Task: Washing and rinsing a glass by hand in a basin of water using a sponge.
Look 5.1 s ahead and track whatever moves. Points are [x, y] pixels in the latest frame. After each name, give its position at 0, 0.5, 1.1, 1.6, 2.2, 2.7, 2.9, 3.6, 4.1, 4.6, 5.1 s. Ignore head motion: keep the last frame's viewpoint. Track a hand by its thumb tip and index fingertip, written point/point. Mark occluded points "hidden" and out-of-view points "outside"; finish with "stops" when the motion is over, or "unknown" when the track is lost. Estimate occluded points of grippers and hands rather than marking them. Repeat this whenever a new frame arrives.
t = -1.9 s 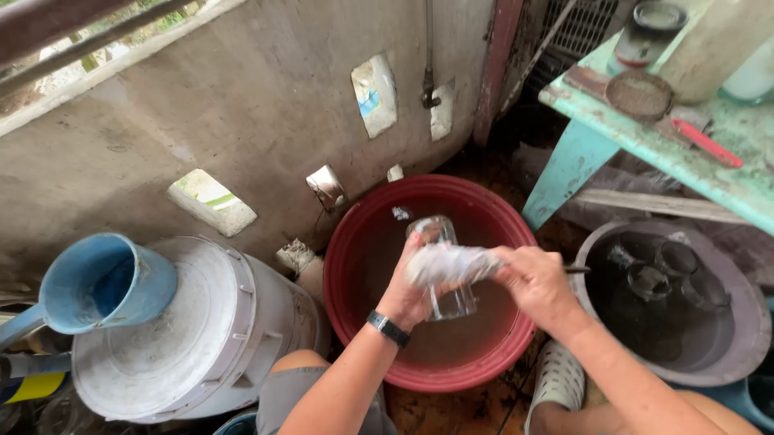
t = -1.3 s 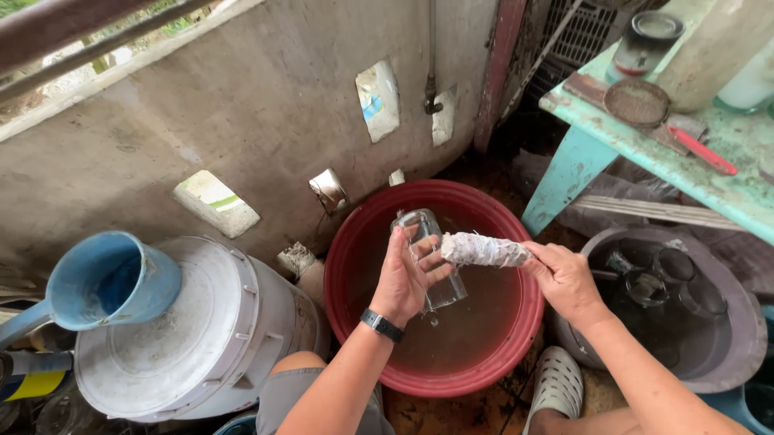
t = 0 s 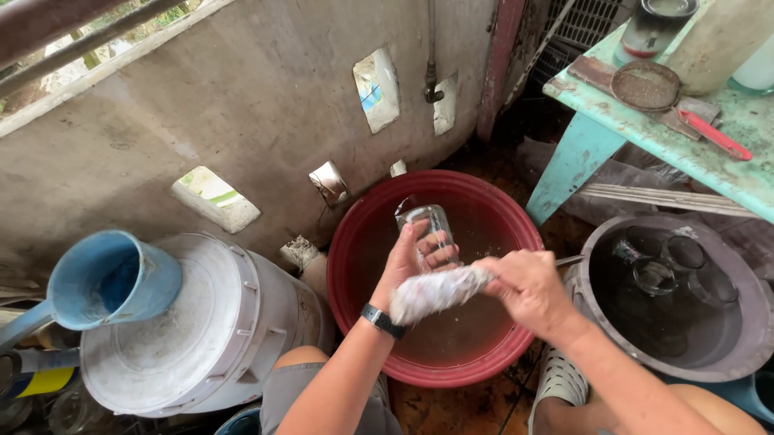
clear drinking glass: [432, 248] [427, 249] [451, 273] [440, 259] [426, 238] [433, 255] [425, 254] [435, 267] [447, 268] [420, 238] [422, 243]
cloth-wrapped sponge brush on a stick: [462, 285] [501, 248] [477, 252] [499, 231] [481, 271] [489, 235] [453, 249] [468, 266] [503, 225] [467, 274] [492, 260]
left hand: [409, 223]/[430, 222] [400, 219]/[406, 212] [424, 231]/[450, 230] [412, 229]/[434, 222] [395, 220]/[414, 211] [404, 226]/[419, 217] [393, 223]/[409, 215] [409, 234]/[438, 228] [412, 230]/[439, 225] [397, 220]/[416, 213] [388, 219]/[408, 207]
right hand: [474, 289]/[470, 269] [520, 255]/[517, 242] [484, 257]/[478, 244] [518, 241]/[516, 228] [488, 277]/[483, 262] [507, 249]/[508, 233] [474, 254]/[475, 239] [496, 269]/[487, 254] [520, 236]/[520, 223] [481, 281]/[476, 265] [501, 268]/[497, 251]

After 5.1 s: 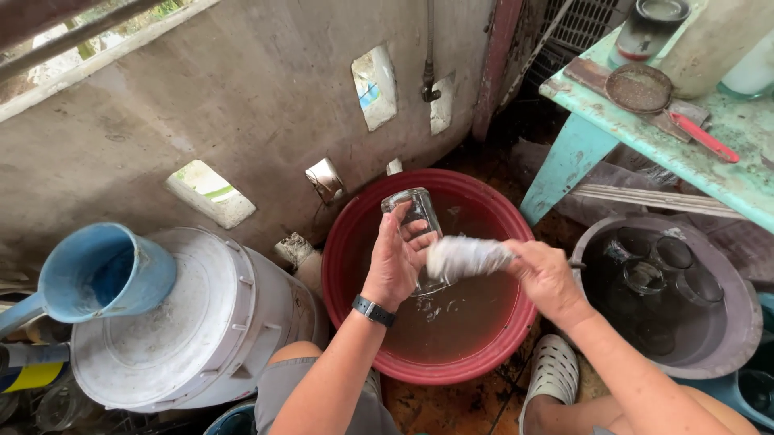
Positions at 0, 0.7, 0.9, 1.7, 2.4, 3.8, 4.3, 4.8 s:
clear drinking glass: [418, 239] [439, 261] [443, 263] [416, 233] [431, 240] [424, 239] [385, 221] [403, 229]
cloth-wrapped sponge brush on a stick: [487, 256] [488, 230] [470, 248] [466, 284] [466, 278] [476, 260] [472, 261] [466, 256]
left hand: [385, 215]/[405, 203] [417, 227]/[436, 218] [420, 229]/[443, 221] [387, 215]/[405, 203] [408, 221]/[426, 210] [389, 214]/[416, 207] [343, 207]/[356, 192] [374, 225]/[376, 202]
right hand: [496, 264]/[492, 247] [497, 238]/[497, 224] [479, 253]/[472, 237] [482, 283]/[474, 267] [483, 278]/[474, 260] [484, 266]/[475, 251] [490, 267]/[487, 254] [495, 280]/[496, 253]

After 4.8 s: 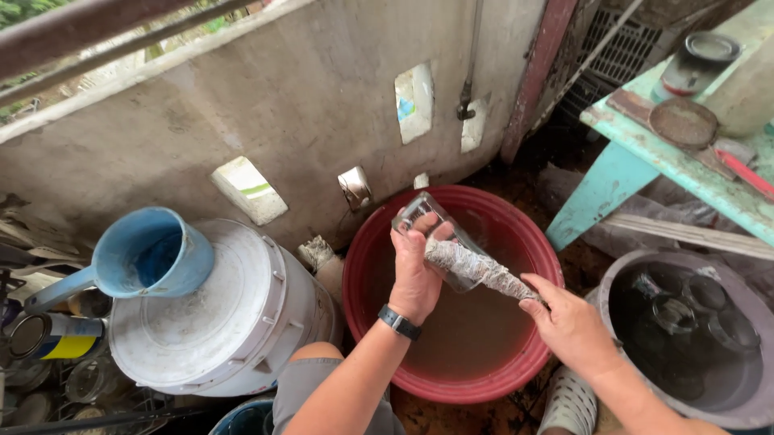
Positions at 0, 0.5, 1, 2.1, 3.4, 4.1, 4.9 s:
cloth-wrapped sponge brush on a stick: [493, 275] [463, 275] [462, 278] [445, 276] [445, 278] [465, 261] [457, 268]
left hand: [412, 234]/[411, 214] [430, 242]/[454, 229] [435, 239]/[417, 210] [403, 229]/[425, 211] [393, 231]/[429, 230] [394, 233]/[430, 216] [392, 232]/[415, 228]
right hand: [522, 302]/[524, 276] [490, 308]/[476, 319] [488, 303]/[479, 297] [469, 308]/[455, 321] [471, 309]/[459, 323] [489, 290]/[502, 290] [483, 292]/[491, 302]

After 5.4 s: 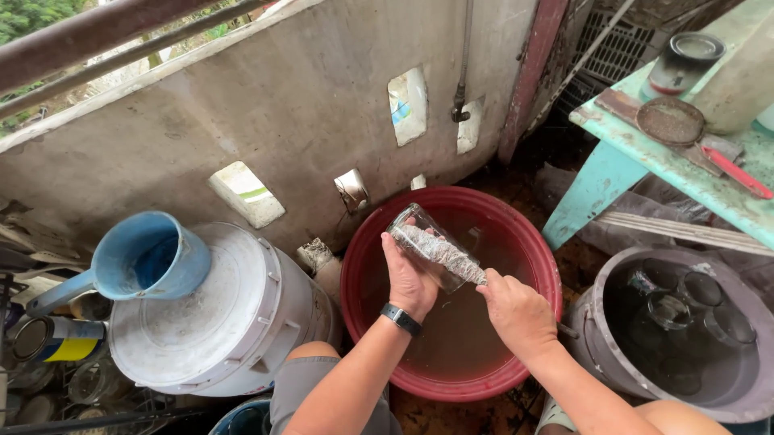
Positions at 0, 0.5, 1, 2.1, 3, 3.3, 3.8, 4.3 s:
clear drinking glass: [432, 248] [435, 244] [431, 248] [431, 248] [422, 245] [417, 240] stops
cloth-wrapped sponge brush on a stick: [456, 261] [453, 264] [442, 275] [454, 262] [453, 265] [440, 287] [469, 292] [658, 294]
left hand: [383, 235]/[413, 218] [385, 232]/[421, 224] [381, 230]/[421, 227] [376, 234]/[416, 219] [372, 228]/[407, 218] [368, 234]/[412, 220] [380, 218]/[399, 218] [380, 221]/[399, 226]
right hand: [482, 288]/[488, 271] [476, 291]/[483, 286] [464, 302]/[459, 314] [479, 290]/[486, 279] [482, 292]/[487, 284] [470, 315]/[462, 332] [502, 313]/[505, 325] [684, 326]/[683, 326]

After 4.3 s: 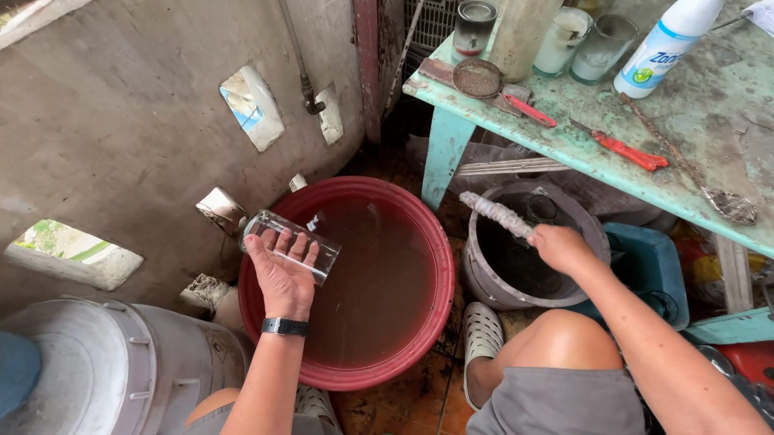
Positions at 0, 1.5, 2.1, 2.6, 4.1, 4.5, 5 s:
clear drinking glass: [291, 247] [332, 323] [335, 257] [314, 240] [601, 244] [555, 265] [533, 271]
cloth-wrapped sponge brush on a stick: [510, 221] [503, 246] stops
left hand: [243, 237]/[270, 235] [326, 305]/[326, 327] [327, 243]/[300, 255] [331, 242]/[284, 224] [353, 254]/[320, 212] [359, 253]/[331, 211] [360, 255]/[339, 216]
right hand: [532, 240]/[532, 241] [445, 325]/[431, 307] [399, 285]/[399, 273] [338, 253]/[339, 254] [585, 248]/[626, 228] [556, 245]/[583, 250] [540, 251]/[551, 269]

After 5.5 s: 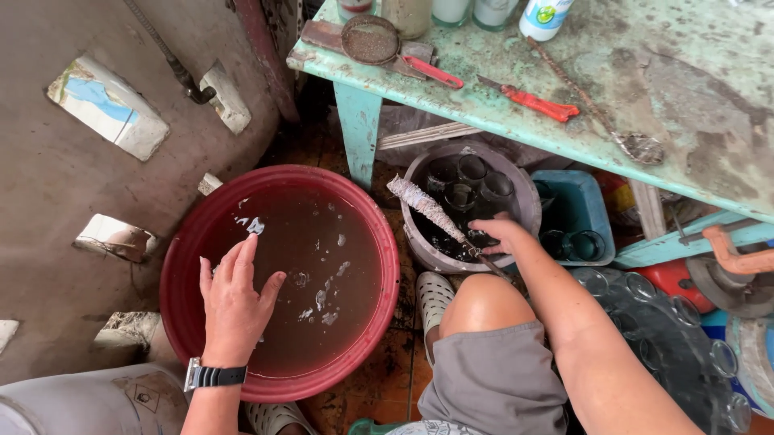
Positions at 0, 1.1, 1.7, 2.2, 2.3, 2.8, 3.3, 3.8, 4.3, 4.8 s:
clear drinking glass: [481, 233] [542, 247] [618, 284] outside outside outside outside outside outside outside
left hand: [278, 273]/[254, 239] [224, 341]/[212, 319] [205, 339]/[189, 322] [197, 324]/[192, 305] [201, 322]/[191, 302] [209, 317]/[197, 298] [212, 320]/[201, 301] [215, 326]/[203, 307] [231, 338]/[219, 315] [237, 348]/[226, 324]
right hand: [467, 224]/[488, 218] [532, 215]/[543, 189] [577, 259]/[583, 220] [717, 403]/[720, 361] [723, 424]/[726, 385] outside outside outside outside [542, 294]/[540, 285]

